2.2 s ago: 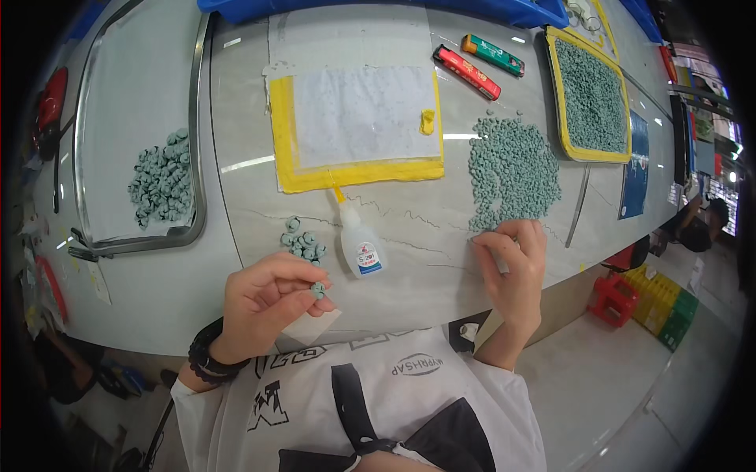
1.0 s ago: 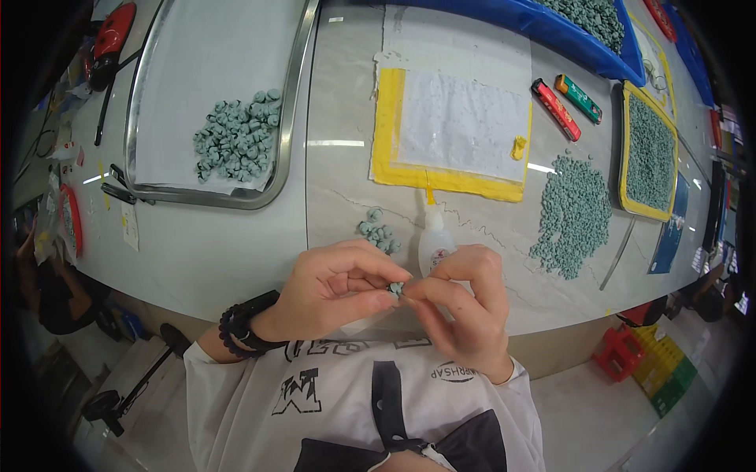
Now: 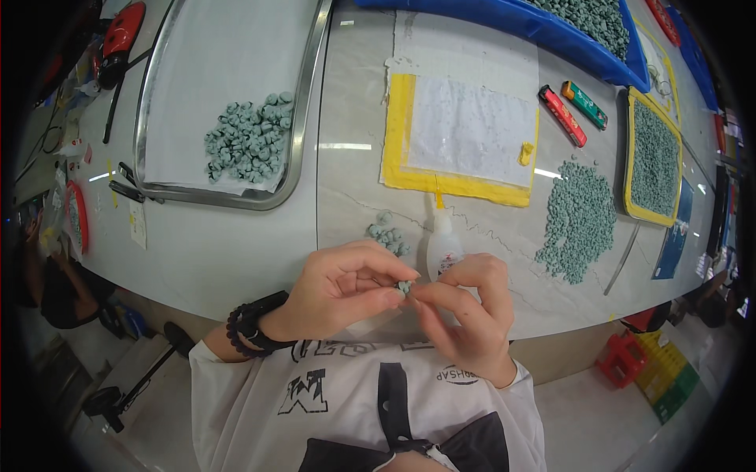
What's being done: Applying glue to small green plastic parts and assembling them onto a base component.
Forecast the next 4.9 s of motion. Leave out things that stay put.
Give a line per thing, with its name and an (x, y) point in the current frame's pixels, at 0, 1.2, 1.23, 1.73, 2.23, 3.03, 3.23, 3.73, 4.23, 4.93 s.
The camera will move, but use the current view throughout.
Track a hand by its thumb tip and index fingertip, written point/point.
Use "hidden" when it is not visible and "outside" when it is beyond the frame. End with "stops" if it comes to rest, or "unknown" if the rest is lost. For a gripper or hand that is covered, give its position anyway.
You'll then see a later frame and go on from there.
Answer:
left hand: (390, 299)/(407, 275) (385, 289)/(401, 273) (385, 289)/(401, 273) (383, 291)/(400, 274) (386, 297)/(399, 275) (385, 296)/(399, 282) (386, 296)/(401, 280) (383, 294)/(397, 283) (385, 294)/(400, 282) (357, 239)/(376, 226)
right hand: (428, 302)/(424, 289) (413, 294)/(419, 281) stops

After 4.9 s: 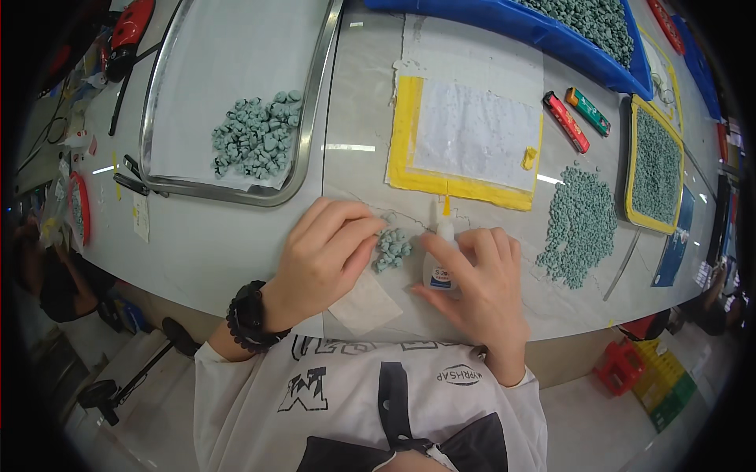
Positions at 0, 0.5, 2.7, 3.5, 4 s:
white glue bottle with yellow nozzle: (442, 257) (488, 365) (480, 344) (490, 353) (484, 351)
green plastic base piece: hidden (386, 278) (402, 281) stops
left hand: (362, 238)/(381, 225) (372, 288)/(383, 270) (388, 292)/(408, 262) stops
right hand: (428, 290)/(435, 241) (453, 420)/(482, 341) (476, 369)/(441, 311) (485, 377)/(455, 316) (476, 379)/(451, 312)

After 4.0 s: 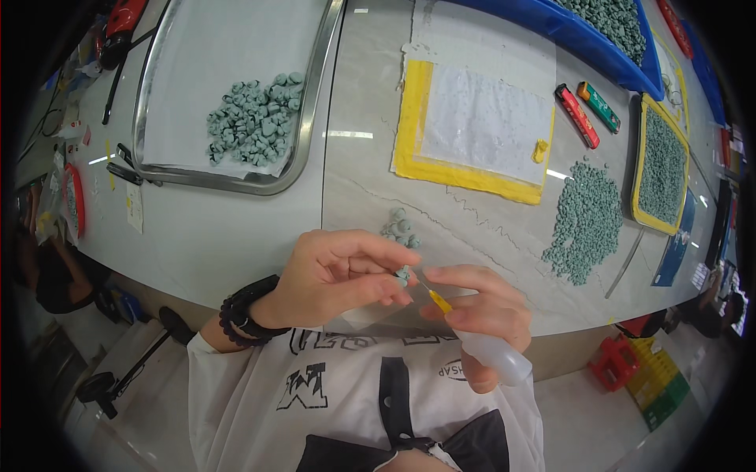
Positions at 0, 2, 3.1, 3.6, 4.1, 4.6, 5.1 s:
white glue bottle with yellow nozzle: (494, 354) (469, 239) stops
tiny green plastic part: hidden hidden hidden (538, 266) (433, 309) hidden hidden
left hand: (386, 287)/(408, 258) (381, 280)/(400, 258) (378, 281)/(399, 257) (379, 279)/(398, 256) (392, 290)/(413, 264) (397, 295)/(420, 272) (390, 288)/(410, 270)
right hand: (484, 382)/(458, 311) (558, 273)/(566, 269) (548, 273)/(555, 268) (545, 276)/(551, 271) (459, 315)/(462, 303) (433, 305)/(435, 291) (425, 294)/(425, 284)

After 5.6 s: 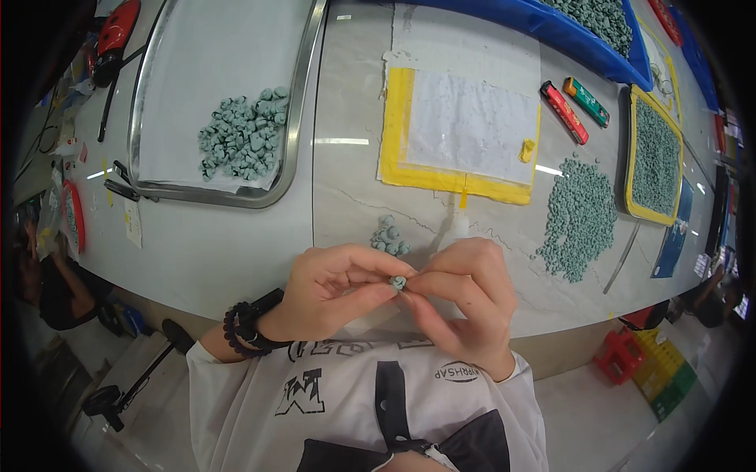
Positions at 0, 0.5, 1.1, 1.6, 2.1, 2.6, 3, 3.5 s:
white glue bottle with yellow nozzle: (454, 234) (454, 234) (454, 234) (454, 234) (454, 234) (453, 258) (488, 287) (507, 342)
green plastic base piece: (398, 282) (398, 283) (402, 280) (396, 277) (367, 266) (285, 208) hidden hidden
left hand: (382, 289)/(401, 269) (383, 287)/(396, 270) (385, 285)/(401, 264) (380, 280)/(395, 264) (357, 266)/(363, 247) (277, 216)/(269, 189) (362, 239)/(386, 225) (356, 275)/(370, 259)

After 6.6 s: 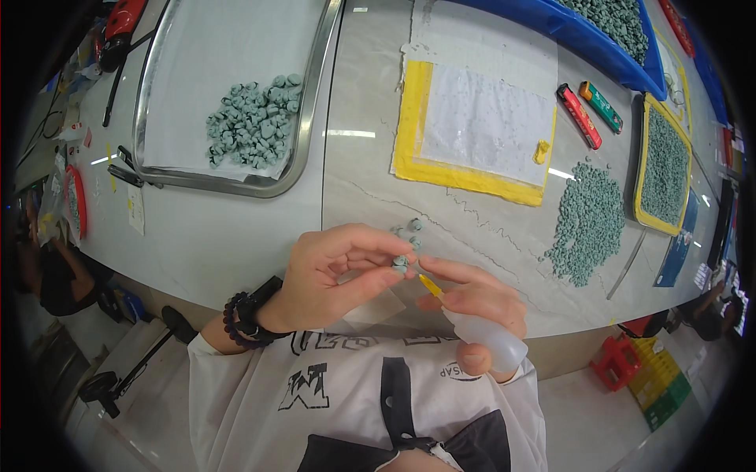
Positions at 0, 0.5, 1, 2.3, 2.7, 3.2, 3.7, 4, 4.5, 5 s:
white glue bottle with yellow nozzle: (487, 337) (488, 339) (492, 342) (455, 243) stops
green plastic base piece: (399, 263) hidden hidden (376, 254) (381, 258) (383, 258) (397, 275) (406, 286) stops
tiny green plastic part: hidden hidden hidden hidden hidden (543, 255) (465, 287) hidden hidden hidden
right hand: (471, 367)/(449, 295) (469, 370)/(450, 295) (473, 373)/(453, 296) (504, 272)/(504, 257) (546, 274)/(556, 273) (548, 266)/(555, 261) (490, 293)/(498, 282) (433, 305)/(432, 288) (423, 300)/(427, 285) (420, 300)/(428, 286)

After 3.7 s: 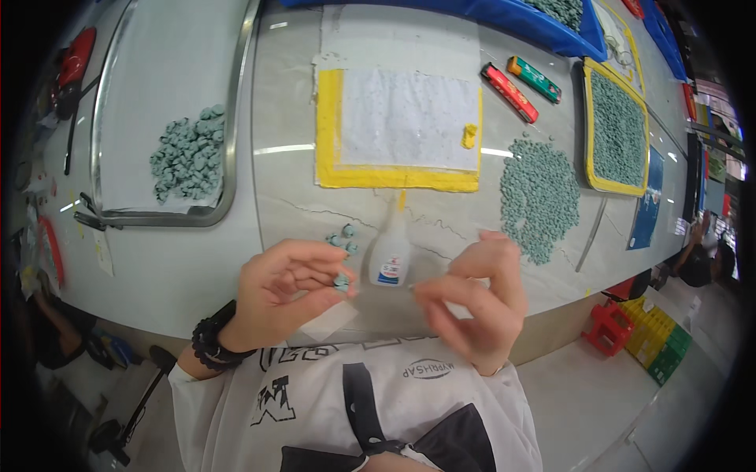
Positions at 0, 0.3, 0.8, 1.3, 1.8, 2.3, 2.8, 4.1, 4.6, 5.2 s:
green plastic base piece: (341, 282) (352, 292) (351, 290) (353, 293) (355, 304) (349, 292) (349, 289) (351, 284) (350, 282) (343, 283)
left hand: (329, 292)/(335, 261) (341, 308)/(349, 279) (339, 302)/(354, 278) (337, 303)/(353, 281) (338, 311)/(353, 298) (332, 301)/(351, 279) (334, 297)/(353, 276) (333, 292)/(350, 270) (333, 290)/(353, 271) (315, 277)/(330, 259)
right hand: (440, 288)/(442, 276) (382, 307)/(373, 291) (371, 304)/(368, 288) (369, 304)/(370, 289) (365, 307)/(376, 290) (364, 299)/(374, 285) (368, 297)/(371, 285) (363, 293)/(367, 280) (364, 291)/(369, 279) (366, 289)/(368, 269)

